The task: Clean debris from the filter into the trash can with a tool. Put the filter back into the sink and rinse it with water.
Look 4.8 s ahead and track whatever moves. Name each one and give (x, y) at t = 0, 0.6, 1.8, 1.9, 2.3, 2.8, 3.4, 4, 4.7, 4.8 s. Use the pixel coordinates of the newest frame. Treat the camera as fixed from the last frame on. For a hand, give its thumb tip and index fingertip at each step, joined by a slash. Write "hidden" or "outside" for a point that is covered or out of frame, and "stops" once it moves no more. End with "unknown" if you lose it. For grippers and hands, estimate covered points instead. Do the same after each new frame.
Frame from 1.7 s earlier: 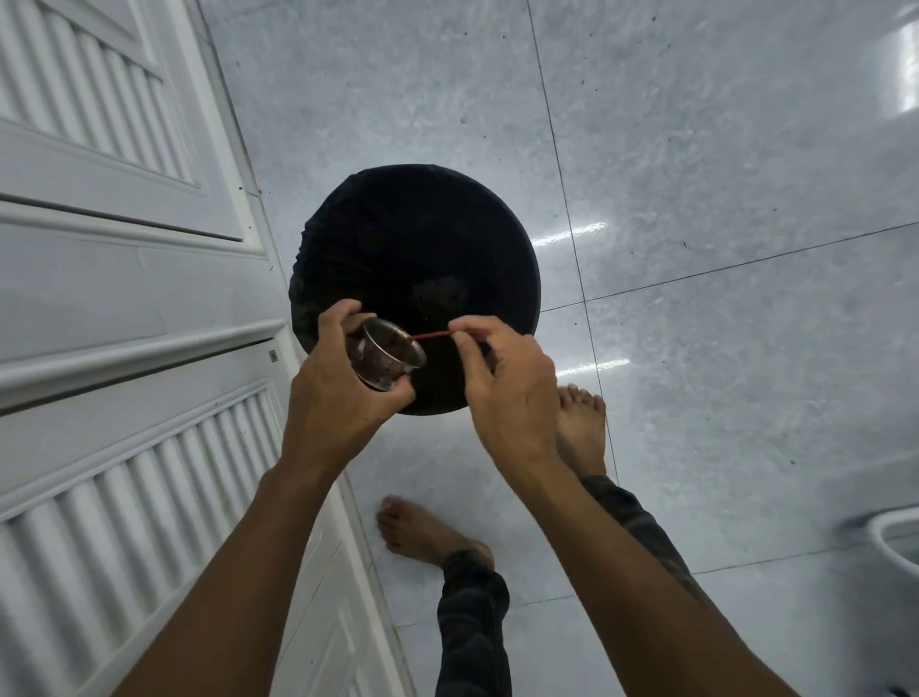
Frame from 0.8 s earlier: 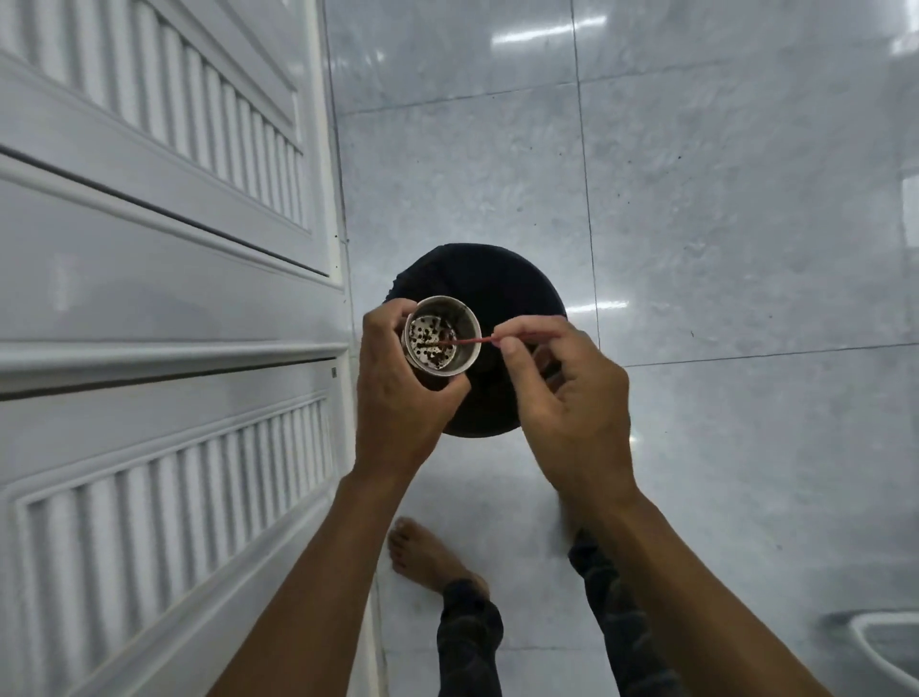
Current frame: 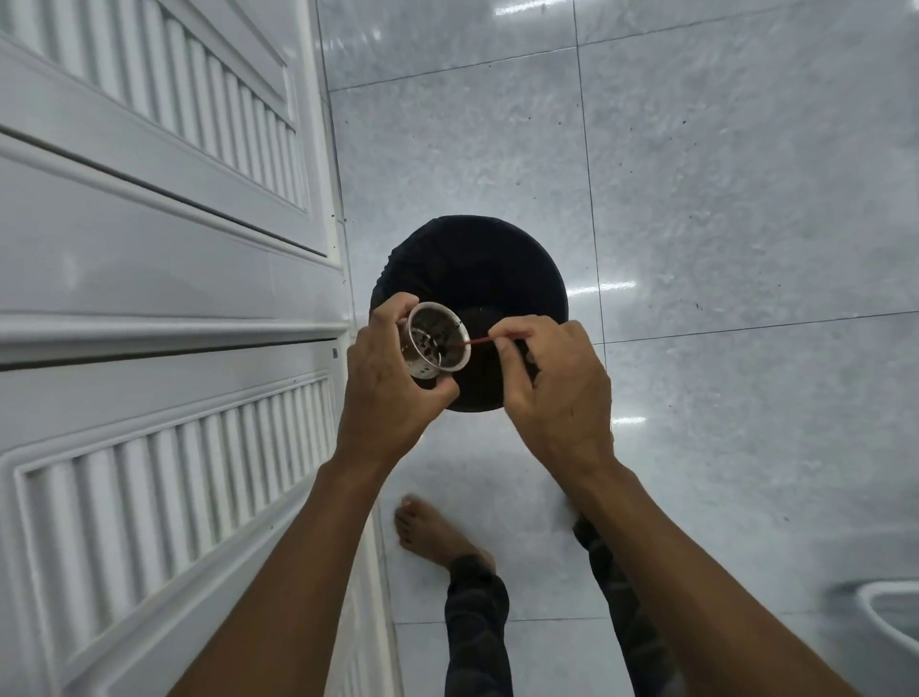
metal sink strainer cup: (434, 341) (449, 324) hidden hidden hidden outside outside stops
thin red stick: (478, 341) (489, 326) hidden hidden hidden hidden outside hidden hidden hidden
left hand: (454, 380)/(415, 300) (476, 355)/(437, 277) unknown

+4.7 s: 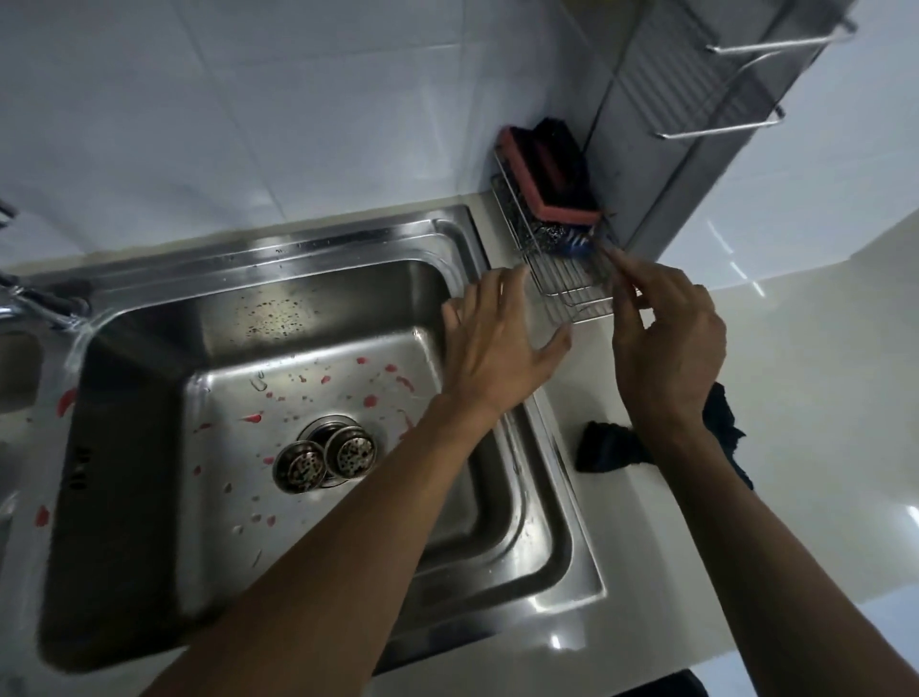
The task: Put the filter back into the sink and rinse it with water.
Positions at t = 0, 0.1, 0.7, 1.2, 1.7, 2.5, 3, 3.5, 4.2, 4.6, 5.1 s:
metal sink strainer cup: (350, 451) (350, 451) (350, 451) (350, 451) (350, 451) (350, 451) (350, 451) (342, 455) (322, 393) (310, 398) (304, 409)
thin red stick: (603, 250) (603, 253) (600, 276) (595, 290) (595, 290) hidden hidden hidden hidden hidden hidden
left hand: (569, 323)/(522, 262) (572, 329)/(523, 269) (566, 348)/(519, 294) (542, 353)/(493, 294) (244, 377)/(168, 308) outside outside (170, 533)/(169, 472) (195, 561)/(184, 480) stops
right hand: (623, 276)/(621, 253) (628, 281)/(624, 261) (606, 285)/(609, 273) (585, 291)/(615, 265) (306, 335)/(318, 307) (20, 322)/(47, 300) (84, 358)/(82, 347) (337, 501)/(349, 426) (303, 426)/(334, 369) (294, 427)/(328, 377) (293, 435)/(325, 381)

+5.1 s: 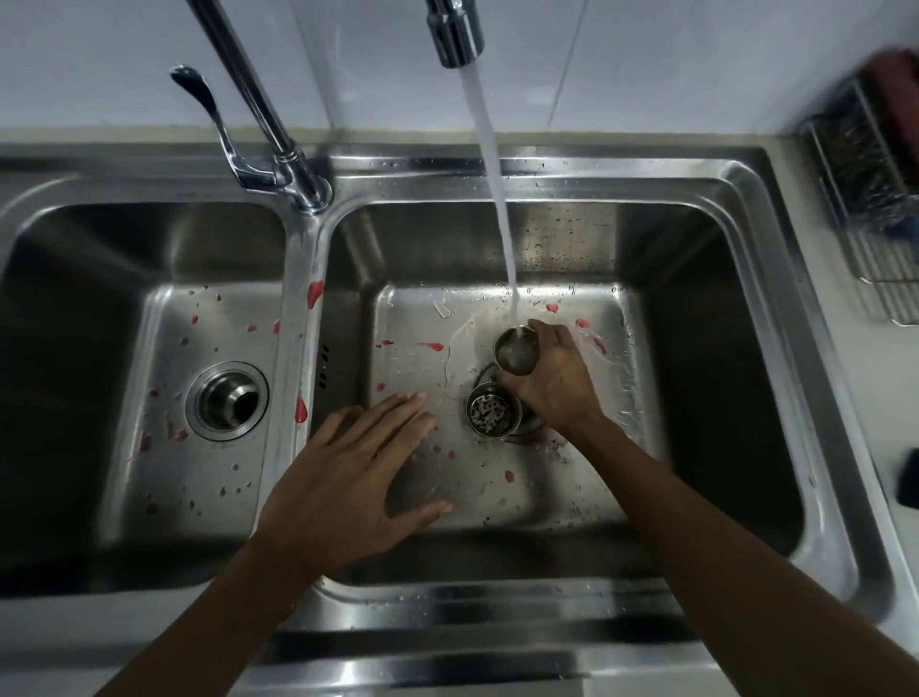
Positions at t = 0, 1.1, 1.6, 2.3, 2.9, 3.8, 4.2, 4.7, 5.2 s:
metal sink strainer cup: (518, 351) (552, 420) (537, 477) stops
metal sink strainer cup: (492, 411) (492, 411) (492, 411) (525, 349) (516, 360) (526, 359) (473, 474) stops
left hand: (445, 498)/(422, 410) (444, 498)/(420, 410) (443, 496)/(417, 409) (442, 498)/(416, 411) (441, 496)/(413, 413) (441, 495)/(411, 414) (442, 489)/(410, 413) (429, 461)/(394, 380) (194, 37)/(168, 5)
right hand: (496, 375)/(532, 323) (534, 455)/(557, 398) (509, 486)/(531, 411) (508, 379)/(540, 327) (500, 383)/(531, 341) (526, 342)/(520, 358) (466, 513)/(468, 433) (433, 484)/(441, 388) (303, 126)/(288, 124)

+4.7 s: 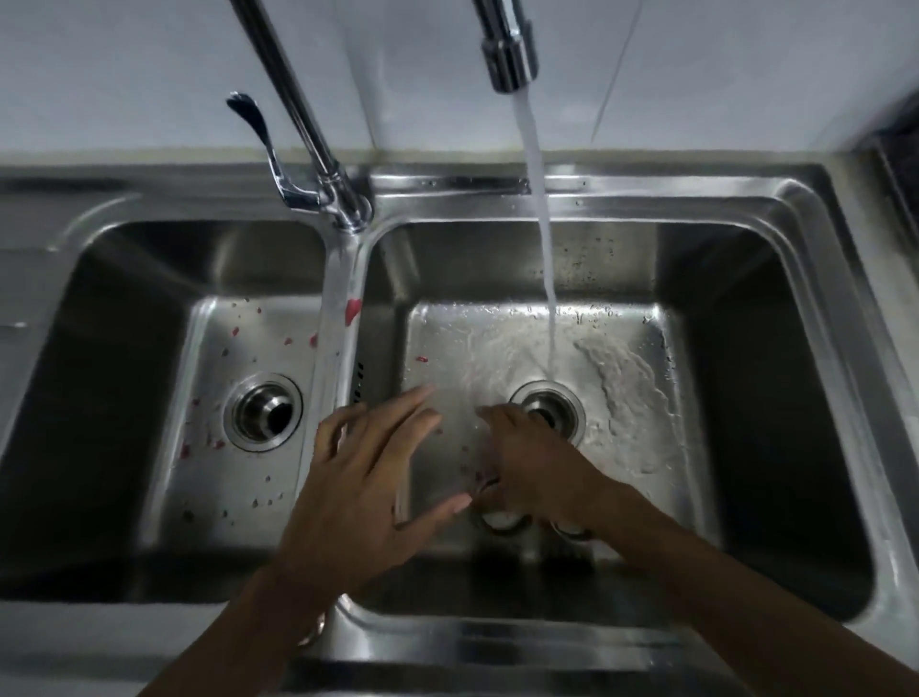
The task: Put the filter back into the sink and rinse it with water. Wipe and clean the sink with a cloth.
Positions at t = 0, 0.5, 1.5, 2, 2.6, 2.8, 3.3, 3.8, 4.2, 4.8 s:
black cloth: outside outside outside outside outside (836, 504) (392, 560) (405, 490) (431, 372) (435, 326)
chrome faucet lever: (269, 149) (264, 140) (273, 168) stops
left hand: (464, 489)/(430, 402) (252, 68)/(229, 39) (472, 400)/(421, 310) outside/(877, 439) outside/(894, 482) (692, 561)/(657, 470) (322, 497)/(267, 444) (335, 456)/(295, 417) (354, 455)/(306, 417) (352, 452)/(311, 417)
right hand: (464, 509)/(473, 409) (350, 151)/(337, 150) (570, 363)/(561, 347) outside outside (914, 551)/(899, 516) (370, 570)/(369, 544) (396, 491)/(394, 468) (411, 405)/(417, 361) (446, 353)/(440, 312)

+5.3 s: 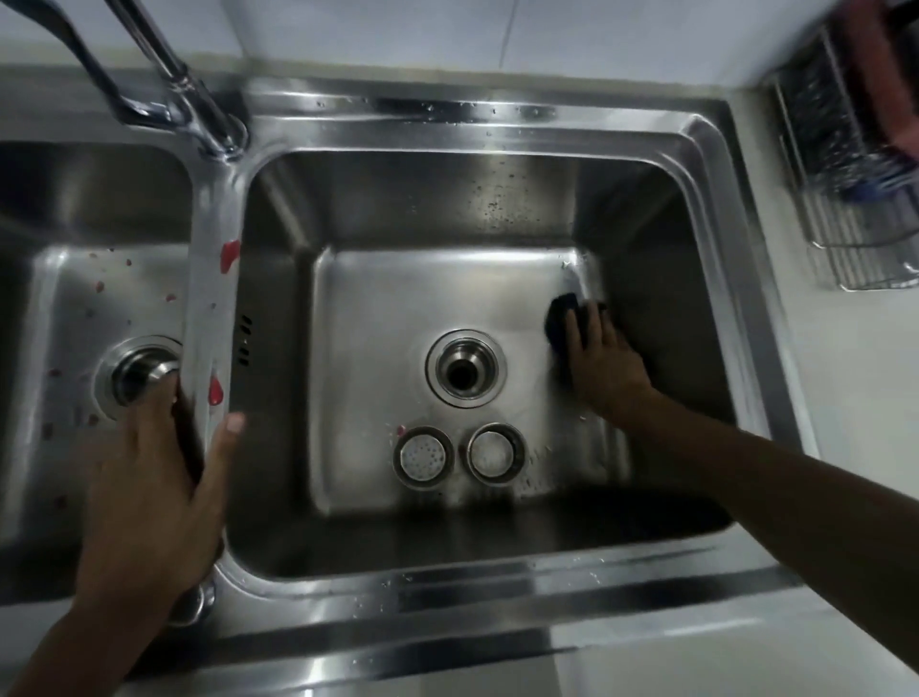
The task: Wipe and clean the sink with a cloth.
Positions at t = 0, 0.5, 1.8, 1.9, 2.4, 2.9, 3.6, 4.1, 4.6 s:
metal sink strainer cup: (492, 454) (483, 468) (424, 466) stops
black cloth: (572, 325) (475, 412) (572, 307) (567, 340) (578, 203) (407, 102) (587, 120) (676, 262) (713, 441)
left hand: (234, 414)/(200, 382) (230, 414)/(198, 390) (226, 413)/(193, 386) (229, 411)/(197, 387) (225, 414)/(188, 373) (211, 416)/(165, 368) (214, 419)/(161, 367) (202, 399)/(180, 378) (231, 438)/(183, 426)
right hand: (579, 352)/(580, 307) (514, 420)/(462, 415) (577, 341)/(576, 294) (579, 380)/(565, 329) (601, 205)/(610, 169) (378, 148)/(341, 86) (603, 180)/(578, 108) (707, 318)/(685, 265) (738, 522)/(740, 469)

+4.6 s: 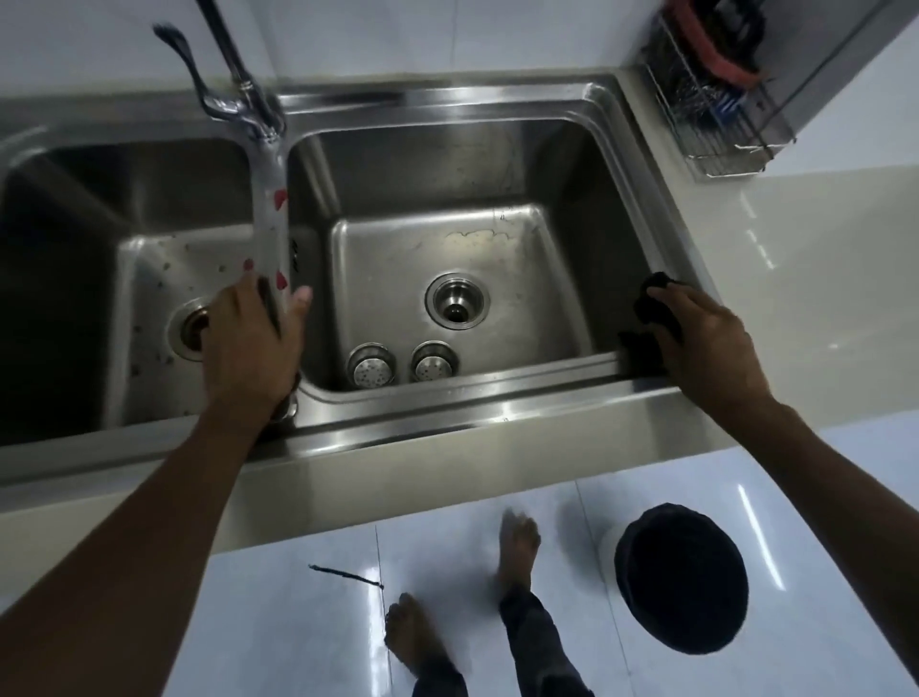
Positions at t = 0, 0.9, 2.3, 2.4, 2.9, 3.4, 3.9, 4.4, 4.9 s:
black cloth: (653, 319) (238, 309) (322, 276) (335, 273) (426, 238) (350, 256) (487, 238) (335, 295) (295, 186)
left hand: (301, 288)/(262, 301) (206, 328)/(185, 323) (250, 254)/(225, 256) (276, 219)/(253, 220) (302, 218)/(265, 215) (306, 223)/(268, 215) (300, 211)/(262, 212) (302, 217)/(261, 213) (234, 244)/(194, 231)
right hand: (659, 331)/(652, 292) (237, 312)/(225, 268) (317, 256)/(323, 248) (335, 288)/(329, 246) (432, 270)/(436, 215) (357, 291)/(353, 245) (478, 268)/(500, 224) (341, 312)/(330, 277) (299, 168)/(292, 153)

